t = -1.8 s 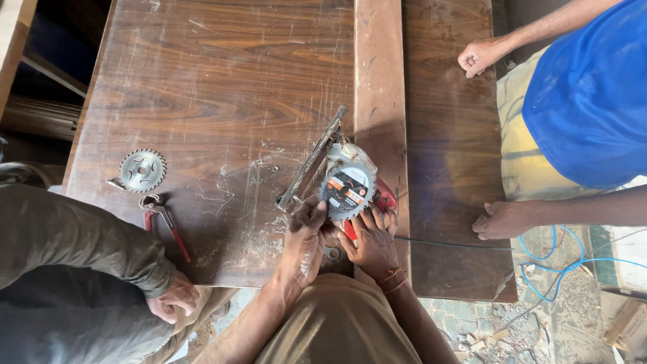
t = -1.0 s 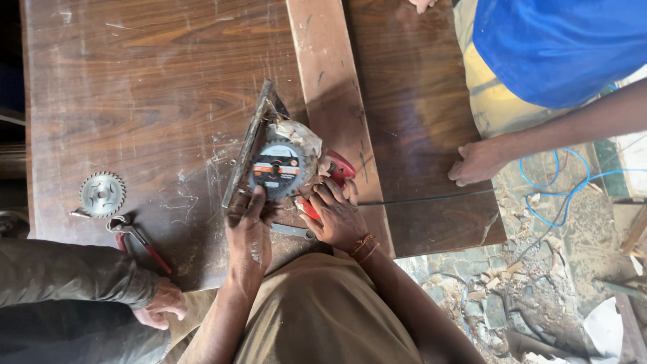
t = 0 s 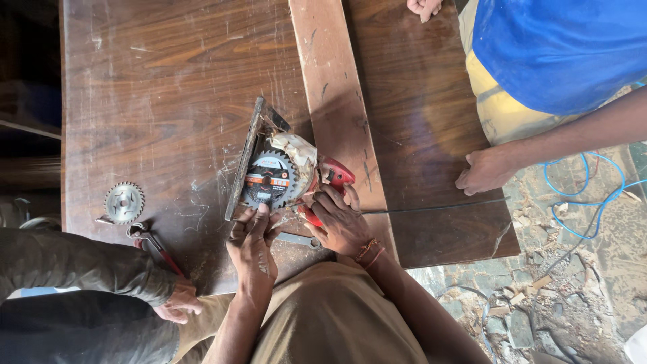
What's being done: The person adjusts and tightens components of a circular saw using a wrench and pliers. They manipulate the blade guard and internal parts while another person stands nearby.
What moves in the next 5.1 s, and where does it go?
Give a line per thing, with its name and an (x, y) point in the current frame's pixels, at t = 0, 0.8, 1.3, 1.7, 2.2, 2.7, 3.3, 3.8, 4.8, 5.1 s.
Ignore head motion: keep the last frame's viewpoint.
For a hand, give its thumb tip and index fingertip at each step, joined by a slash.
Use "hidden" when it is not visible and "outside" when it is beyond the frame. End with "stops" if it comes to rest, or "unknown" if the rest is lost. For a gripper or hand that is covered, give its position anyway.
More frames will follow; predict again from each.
red-handled circular saw: (291, 172) (288, 173) (300, 171) (300, 167) (303, 165) (306, 162) (309, 162) stops
saw blade with black and orange label: (268, 181) (265, 173) (273, 170) (273, 168) (278, 166) (280, 160) (288, 160) (300, 161) stops
left hand: (262, 211)/(257, 210) (272, 202)/(263, 198) (275, 206)/(267, 212) (271, 196)/(271, 167) (257, 203)/(281, 178) (275, 189)/(279, 158) (260, 188)/(279, 169) (280, 193)/(285, 180) (276, 190)/(278, 164) (278, 192)/(287, 166)
right hand: (307, 223)/(305, 197) (311, 231)/(313, 210) (309, 228)/(317, 206) (308, 225)/(316, 209) (309, 220)/(319, 206) (308, 215)/(317, 197) (310, 218)/(318, 202) (312, 217)/(317, 199) (310, 217)/(317, 200) (309, 216)/(313, 194)

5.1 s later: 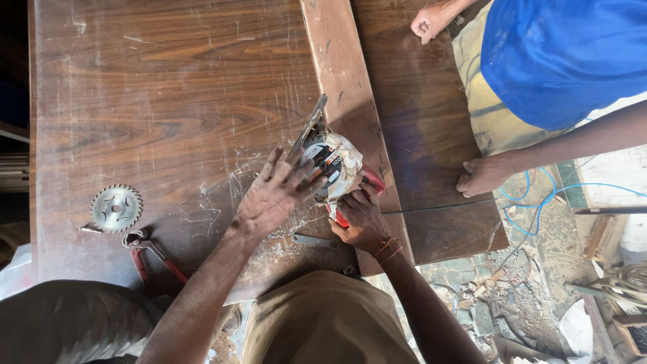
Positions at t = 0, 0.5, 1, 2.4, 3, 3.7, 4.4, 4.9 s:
saw blade with black and orange label: (320, 165) (320, 170) (315, 175) (324, 175) (321, 173) (311, 175) (301, 177) (302, 174)
small black wrench: (272, 184) (272, 184) (272, 184) (253, 192) (251, 200) (257, 211) (262, 237) hidden
left hand: (301, 198)/(312, 171) (284, 203)/(309, 182) (276, 204)/(291, 172) (245, 203)/(243, 195) (250, 217)/(247, 204) (279, 214)/(277, 208) (279, 228)/(278, 220) (334, 205)/(334, 180)
right hand: (331, 221)/(335, 199) (333, 226)/(338, 209) (334, 229)/(336, 209) (339, 223)/(344, 206) (338, 227)/(345, 201) (334, 229)/(345, 208) (334, 230)/(341, 213) (346, 224)/(344, 211)

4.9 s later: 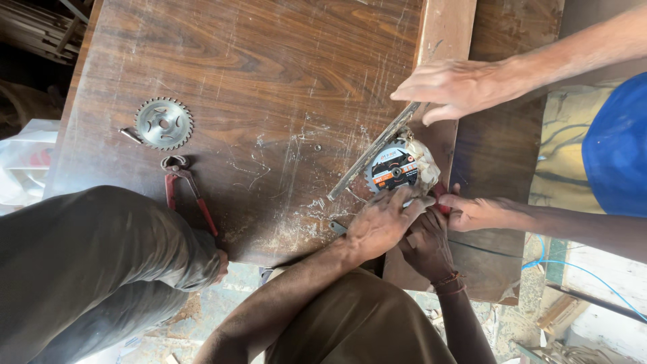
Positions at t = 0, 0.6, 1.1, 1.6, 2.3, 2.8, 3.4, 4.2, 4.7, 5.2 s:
red-handled circular saw: (400, 172) (407, 179) (407, 179) (407, 179) (405, 181) (410, 188) (408, 192) (408, 187) (407, 185) (403, 184)
saw blade with black and orange label: (394, 172) (410, 167) (410, 167) (410, 167) (419, 173) (430, 183) (431, 189) (428, 181) (421, 178) (415, 175)
small black wrench: hidden hidden (389, 185) (387, 181) (348, 189) (371, 164) (408, 180) (408, 172) (410, 171) (404, 170)
small blade bolt: hidden hidden (406, 192) (412, 179) hidden hidden (431, 190) (442, 183) (421, 170) (413, 170)
left hand: (410, 215)/(429, 195) (404, 208)/(403, 195) (404, 191)/(404, 185) (403, 184)/(407, 171) (345, 161)/(349, 149) (379, 173)/(381, 152) (404, 191)/(412, 170) (400, 183)/(410, 169) (400, 178)/(411, 162) (394, 175)/(406, 163)
right hand: (397, 232)/(404, 220) (409, 212)/(417, 194) (412, 201)/(416, 191) (411, 187)/(421, 174) (406, 193)/(403, 183) (415, 198)/(415, 191) (432, 198)/(433, 190) (448, 184)/(444, 179) (428, 169)/(427, 167) (435, 158)/(428, 145)

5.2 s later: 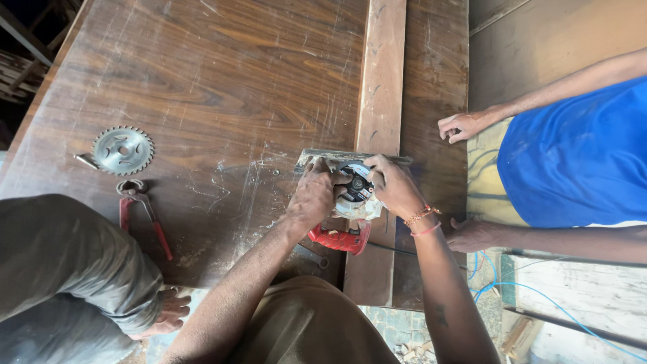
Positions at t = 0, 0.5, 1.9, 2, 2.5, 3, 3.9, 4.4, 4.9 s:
right hand: (375, 174)/(369, 163) (364, 181)/(361, 173) (358, 185)/(358, 181) (358, 183)/(357, 175) (358, 177)/(360, 171) (359, 180)/(359, 176) (357, 183)/(358, 178) stops

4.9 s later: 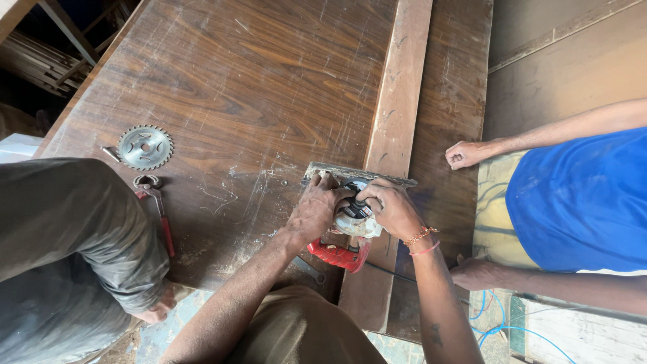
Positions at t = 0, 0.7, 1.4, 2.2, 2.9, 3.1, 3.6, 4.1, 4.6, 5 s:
left hand: (341, 210)/(353, 194) (343, 205)/(354, 195) (342, 206)/(350, 193) (343, 206)/(354, 196) (345, 209)/(354, 197) (348, 208)/(355, 197) (339, 212)/(355, 198) (346, 211)/(354, 199) (342, 212)/(352, 197) (350, 195)/(351, 199)

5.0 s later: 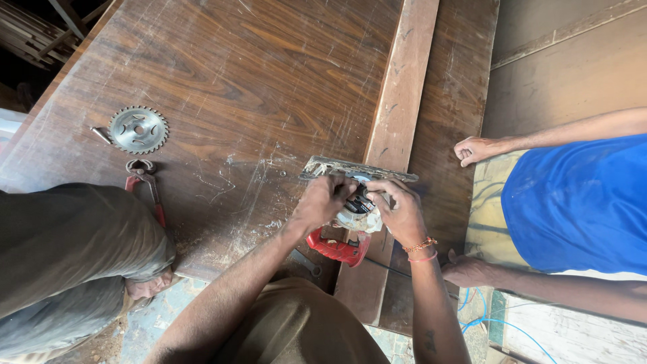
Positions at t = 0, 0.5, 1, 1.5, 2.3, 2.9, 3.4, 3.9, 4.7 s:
left hand: (352, 190)/(353, 193) (345, 173)/(349, 176) (343, 171)/(348, 173) (345, 190)/(344, 178) (340, 187)/(345, 175) (341, 182)/(349, 174) (332, 190)/(352, 177) (331, 197)/(354, 182) (340, 203)/(349, 184)

